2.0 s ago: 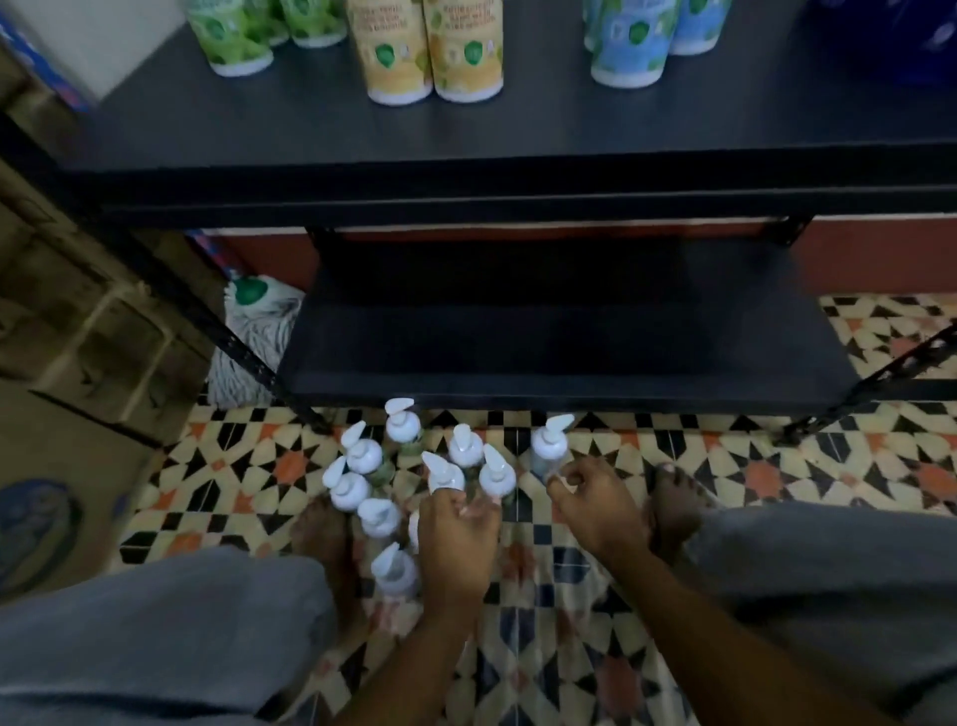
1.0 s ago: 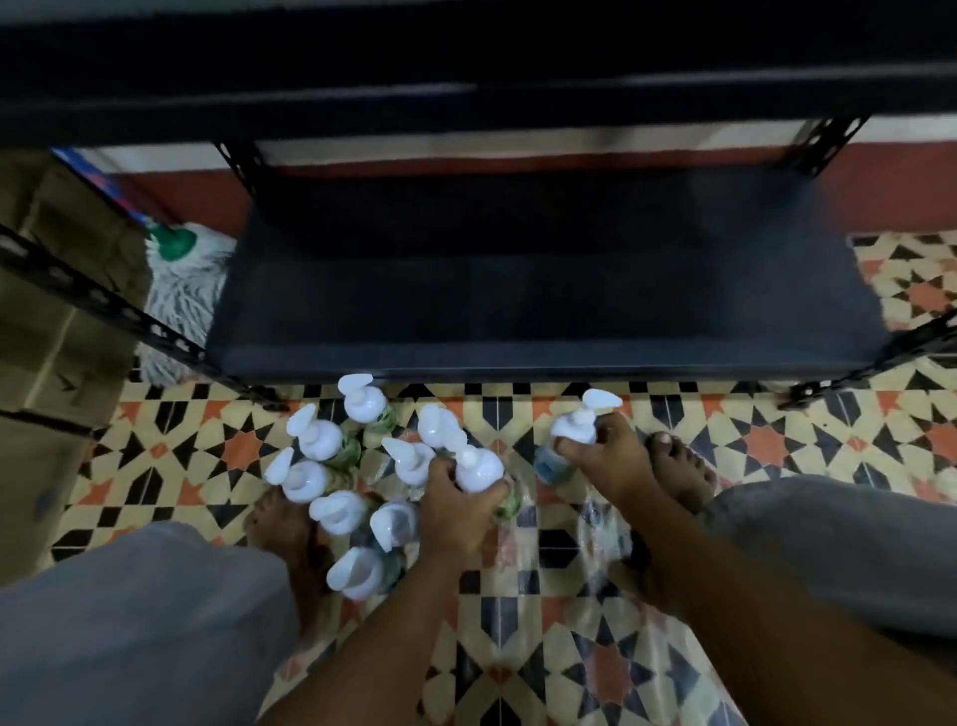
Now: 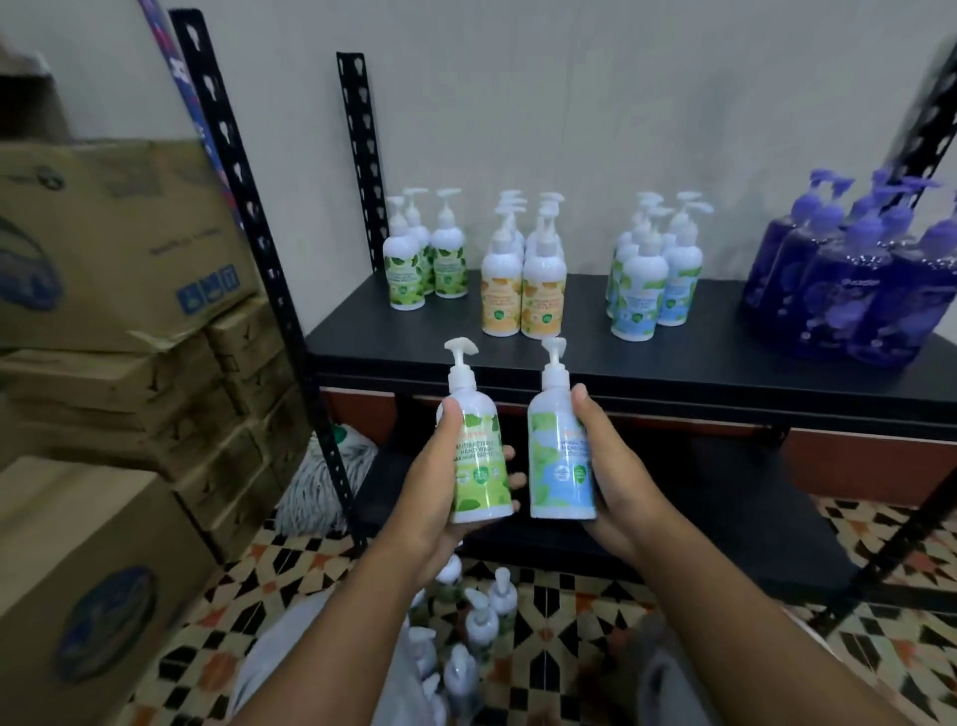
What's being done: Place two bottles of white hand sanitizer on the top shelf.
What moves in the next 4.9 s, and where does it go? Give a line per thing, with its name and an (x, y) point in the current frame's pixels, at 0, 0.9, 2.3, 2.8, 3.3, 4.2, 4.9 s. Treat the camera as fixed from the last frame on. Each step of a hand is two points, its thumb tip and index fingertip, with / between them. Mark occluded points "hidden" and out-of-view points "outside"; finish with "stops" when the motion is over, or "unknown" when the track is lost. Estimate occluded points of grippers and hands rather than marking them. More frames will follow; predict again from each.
white pump bottle with green label: (476, 449) (467, 426) (605, 308) (604, 307) (555, 332) (403, 306) (413, 297)
white pump bottle with blue label: (559, 446) (576, 420) (686, 298) stops
left hand: (458, 402)/(501, 424) (502, 430)/(487, 418) (635, 319)/(614, 309) (634, 318)/(615, 309) (583, 340)/(574, 332) (431, 319)/(408, 299) (432, 331)/(402, 314)
right hand: (567, 385)/(525, 421) (535, 436)/(572, 396) (662, 337)/(700, 311) (665, 332)/(698, 305) (620, 344)/(630, 336) (450, 348)/(472, 338) (449, 350)/(468, 330)

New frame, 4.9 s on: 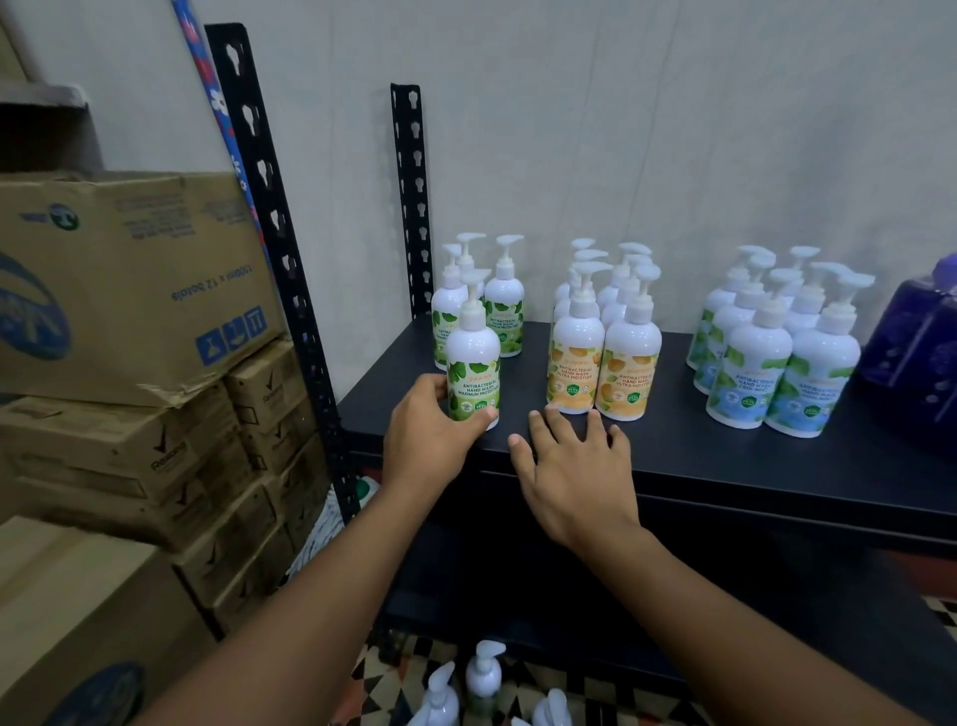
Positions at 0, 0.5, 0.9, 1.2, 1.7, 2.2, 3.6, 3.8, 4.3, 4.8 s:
white pump bottle with green label: (473, 367) (493, 334) (493, 324) (493, 321) (491, 312) stops
white pump bottle with green label: hidden hidden hidden hidden outside outside outside (553, 719) (524, 601) (487, 607)
white pump bottle with green label: hidden hidden hidden hidden outside outside (582, 725) (618, 715) (641, 616) (634, 629)
left hand: (494, 409)/(457, 385) (504, 365)/(476, 363) (500, 354)/(477, 368) (504, 352)/(477, 367) (502, 462)/(479, 445) outside outside outside/(536, 716) (538, 585)/(536, 553) (470, 553)/(510, 564)
right hand: (519, 440)/(534, 405) (520, 438)/(536, 418) (519, 435)/(537, 420) (518, 434)/(535, 416) (534, 482)/(547, 444) (566, 707)/(566, 704) outside/(579, 706) outside/(618, 690) (622, 608)/(621, 552) (644, 564)/(578, 577)

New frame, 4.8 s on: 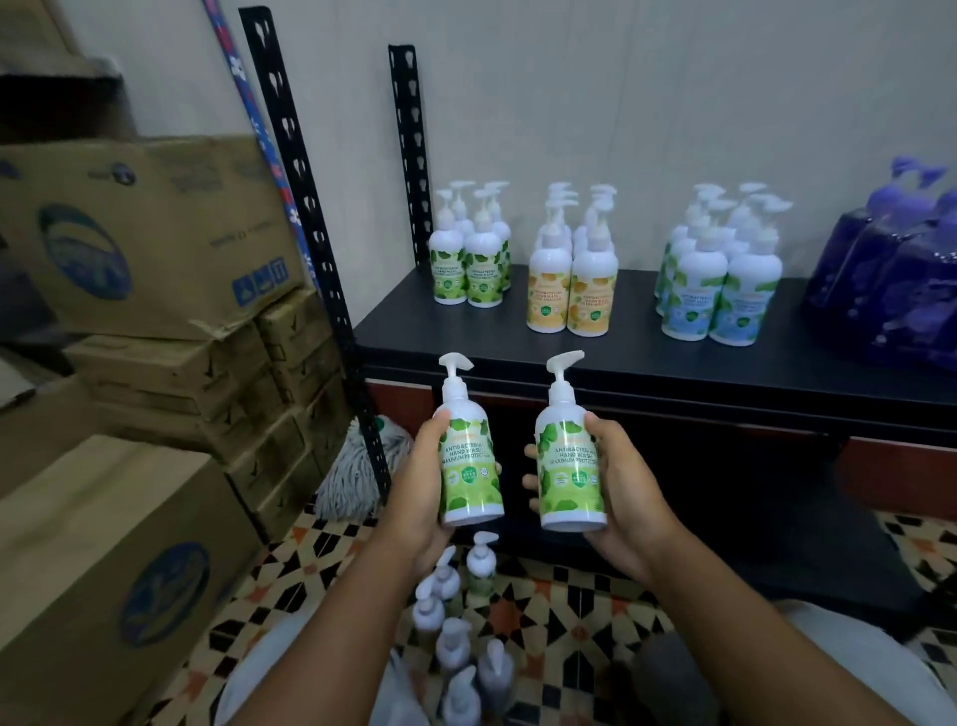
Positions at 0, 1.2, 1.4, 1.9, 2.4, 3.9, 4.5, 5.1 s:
white pump bottle with green label: (467, 457) (398, 319) (394, 318) (384, 333) (391, 334) (424, 292) (440, 276) (439, 272)
white pump bottle with green label: (568, 460) (477, 279) (474, 288) (477, 288) (479, 275) stops
left hand: (451, 412)/(484, 429) (424, 311)/(406, 307) (417, 310)/(401, 304) (406, 324)/(388, 320) (412, 325)/(395, 321) (452, 316)/(413, 285) (452, 309)/(431, 291) (455, 309)/(414, 291)
right hand: (579, 419)/(535, 436) (450, 295)/(475, 272) (448, 302)/(482, 272) (458, 330)/(494, 304) (463, 312)/(496, 293) (466, 337)/(491, 319) stops

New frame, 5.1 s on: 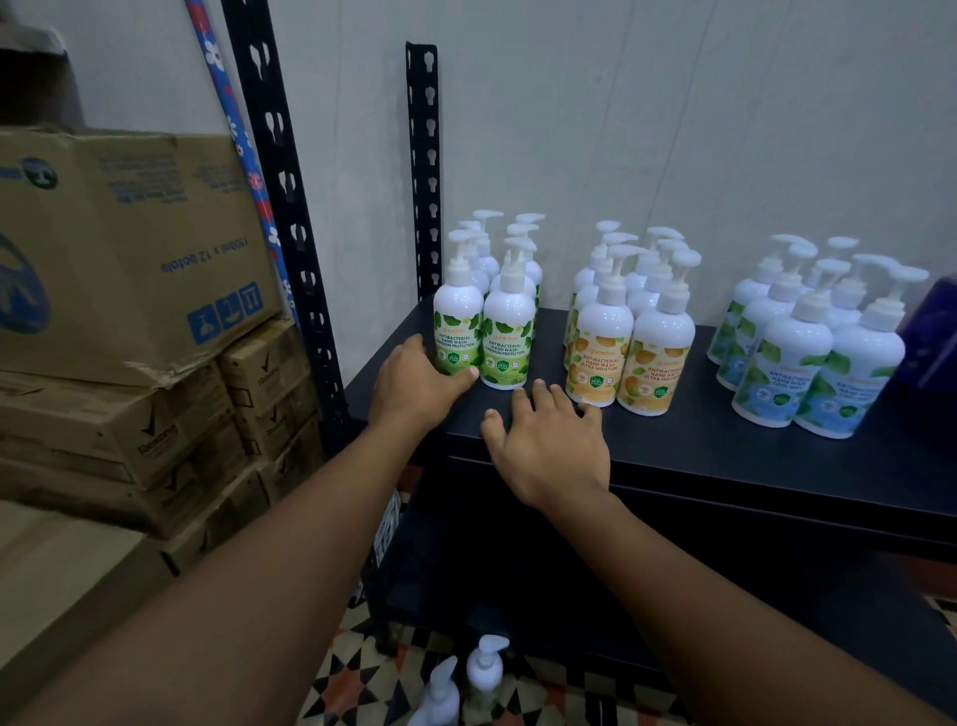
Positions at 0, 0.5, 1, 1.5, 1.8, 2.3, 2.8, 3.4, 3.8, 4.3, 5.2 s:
white pump bottle with blue label: hidden outside outside outside outside outside (752, 663) (764, 640) (792, 627) (799, 429) (764, 456)
white pump bottle with blue label: hidden outside outside outside outside (749, 722) (896, 664) (887, 652) (938, 635) outside (901, 402)
left hand: (478, 371)/(424, 342) (477, 560)/(449, 518) outside outside outside outside/(636, 670) (720, 597)/(721, 594) (757, 596)/(730, 583) (795, 622)/(755, 566) (804, 442)/(763, 414) (764, 458)/(723, 439)
right hand: (495, 409)/(521, 386) (536, 540)/(543, 500) outside outside outside (718, 710)/(739, 677) (858, 602)/(822, 594) (842, 600)/(777, 584) (856, 627)/(866, 559) (897, 438)/(940, 393) (844, 455)/(887, 421)

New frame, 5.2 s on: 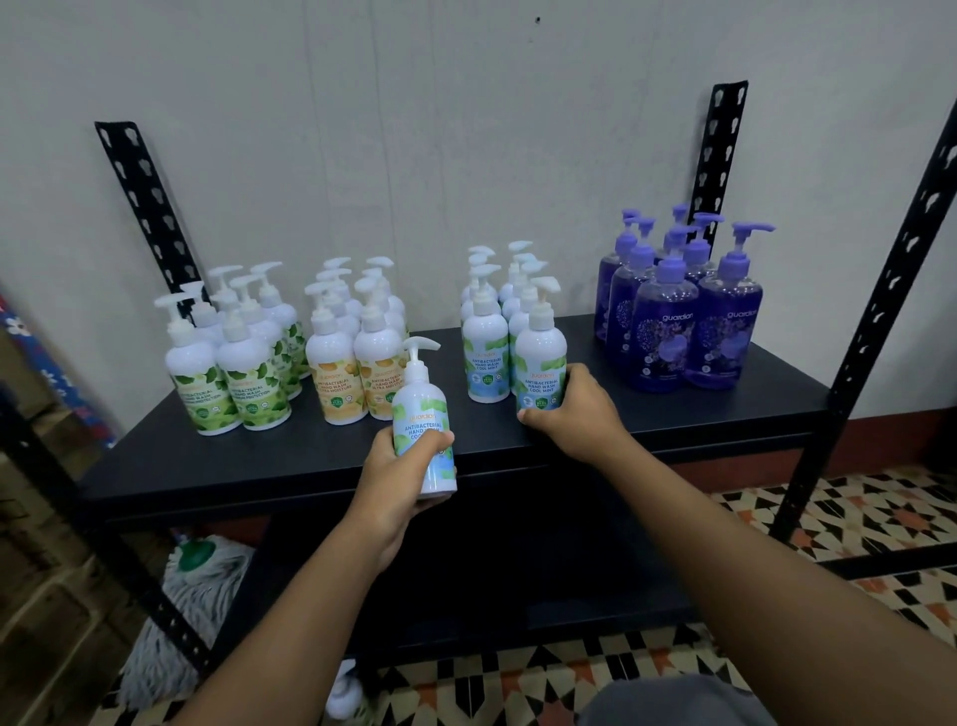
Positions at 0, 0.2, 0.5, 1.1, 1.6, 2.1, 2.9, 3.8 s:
white pump bottle with blue label: (423, 434) (425, 434) (429, 428) (488, 382) (488, 375) (490, 370) (484, 375) (484, 375)
left hand: (447, 433)/(428, 425) (449, 433)/(428, 425) (456, 433)/(436, 421) (525, 412)/(477, 373) (503, 417)/(468, 389) (506, 415)/(463, 386) (239, 687)/(223, 681) outside
right hand: (521, 413)/(553, 378) (520, 412)/(550, 379) (538, 416)/(557, 382) (579, 403)/(579, 385) (580, 402)/(578, 384) (579, 401)/(578, 384) (354, 631)/(356, 638) outside

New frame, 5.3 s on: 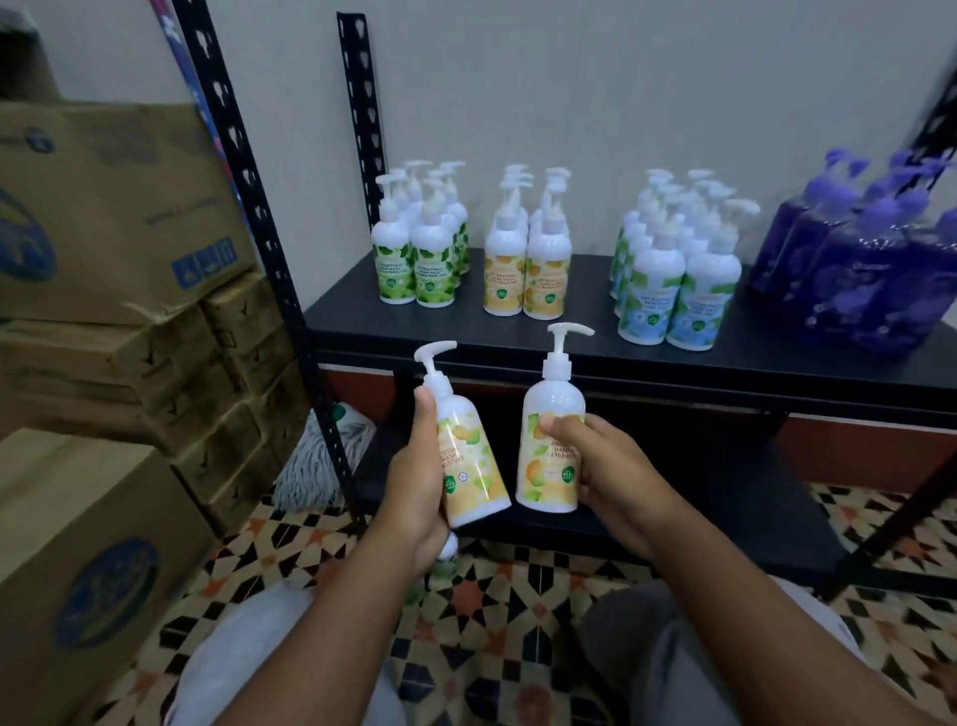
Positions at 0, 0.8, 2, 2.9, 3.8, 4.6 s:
white pump bottle with orange label: (465, 452) (500, 430) (457, 291) (470, 287) (473, 279) (499, 274)
white pump bottle with orange label: (552, 437) (574, 414) (548, 277) stops
left hand: (429, 389)/(474, 421) (524, 437)/(507, 421) (484, 313)/(463, 298) (499, 315)/(473, 299) (501, 311)/(479, 290) (514, 321)/(485, 291)
right hand: (542, 425)/(536, 427) (541, 440)/(568, 405) (523, 332)/(560, 288) (524, 325)/(563, 286) (513, 324)/(547, 293) (533, 329)/(558, 302)

